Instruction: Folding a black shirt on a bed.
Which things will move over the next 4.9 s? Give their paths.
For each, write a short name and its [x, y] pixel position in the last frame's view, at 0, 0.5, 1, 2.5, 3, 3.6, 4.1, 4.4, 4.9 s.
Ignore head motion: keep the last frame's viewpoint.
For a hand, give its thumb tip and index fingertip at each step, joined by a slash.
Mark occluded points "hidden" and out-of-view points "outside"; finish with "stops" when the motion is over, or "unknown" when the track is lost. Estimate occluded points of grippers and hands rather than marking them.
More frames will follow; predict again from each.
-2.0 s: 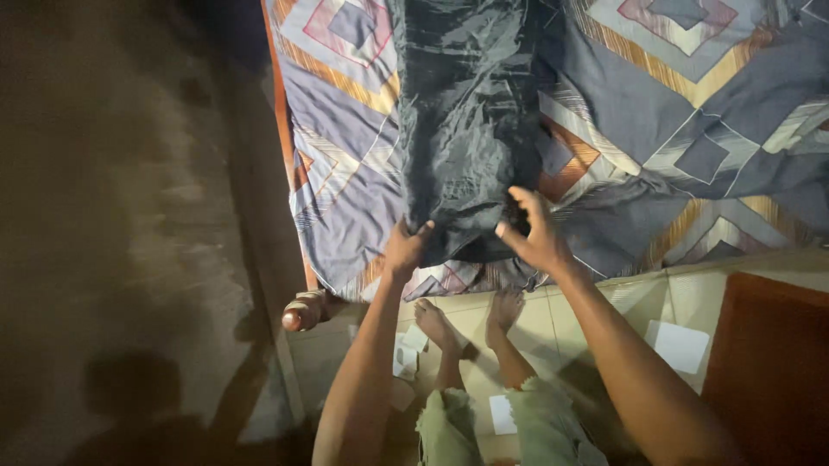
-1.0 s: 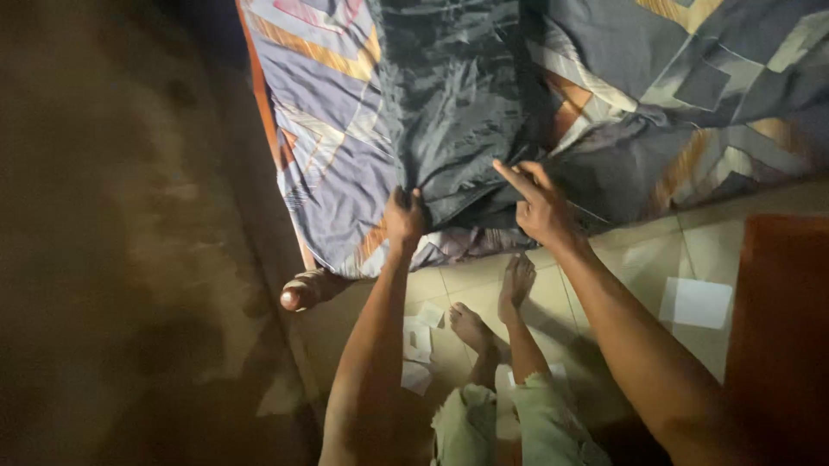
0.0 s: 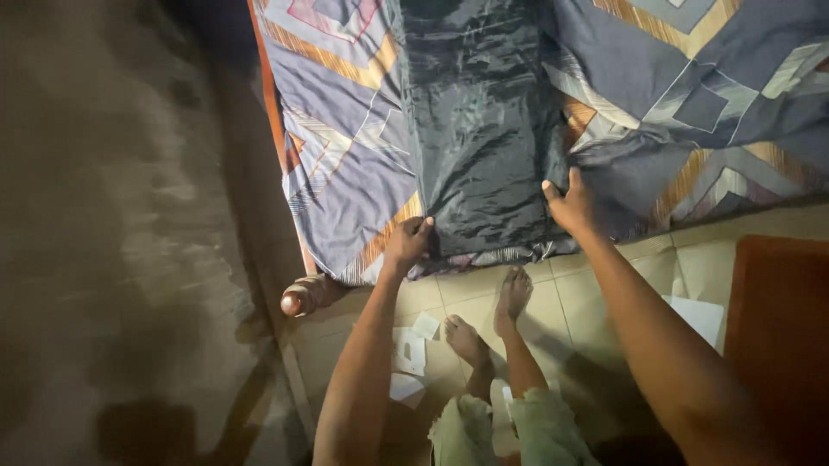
black shirt: [479, 116] [479, 108] [474, 43] [463, 72] [475, 85] [474, 101] [476, 87] stops
left hand: [432, 216]/[427, 229] [427, 193]/[412, 185] [428, 16]/[434, 0] [431, 130]/[394, 82] [410, 217]/[405, 180] [434, 231]/[443, 189] [439, 203]/[429, 210] [434, 185]/[423, 202] [469, 183]/[465, 168]
right hand: [544, 183]/[572, 165] [538, 166]/[574, 125] outside [503, 67]/[515, 26] [566, 194]/[555, 156] [569, 176]/[515, 165] [541, 164]/[546, 168] [533, 166]/[552, 175] [490, 182]/[493, 152]

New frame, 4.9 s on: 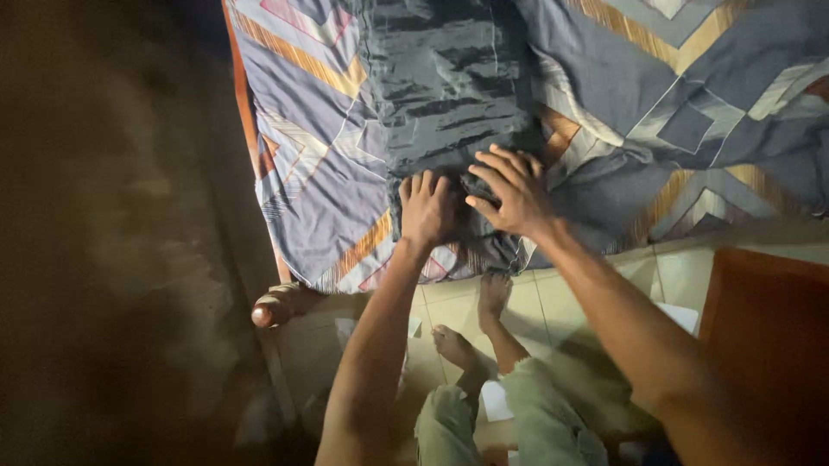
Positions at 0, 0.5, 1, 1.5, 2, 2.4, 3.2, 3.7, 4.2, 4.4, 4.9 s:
black shirt: [453, 104] [448, 93] [453, 103] [445, 40] [435, 25] [428, 12] [433, 13] [432, 9] [432, 5] [423, 7] [430, 25]
left hand: [450, 196]/[446, 181] [464, 217]/[466, 185] [412, 242]/[408, 187] [396, 144]/[394, 137] [402, 104]/[376, 86] [436, 127]/[429, 78] [386, 134]/[383, 113] outside [416, 16]/outside [409, 6]/outside [382, 11]/[331, 10]
right hand: [470, 199]/[473, 168] [492, 164]/[501, 157] [551, 209]/[511, 164] [526, 180]/[518, 139] [514, 68]/[521, 87] [473, 89]/[468, 75] [502, 104]/[496, 62] outside [427, 11]/outside [425, 7]/outside [474, 1]/outside

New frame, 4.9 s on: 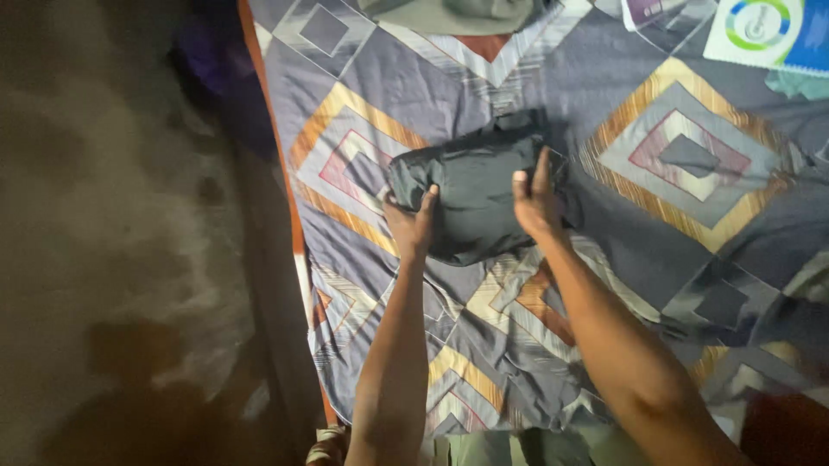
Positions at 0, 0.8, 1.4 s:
black shirt: [474, 190] [522, 264] [650, 388]
left hand: [433, 188]/[385, 180] [444, 272]/[457, 247] [530, 405]/[536, 339]
right hand: [516, 173]/[546, 149] [603, 234]/[574, 219] [823, 365]/[728, 320]

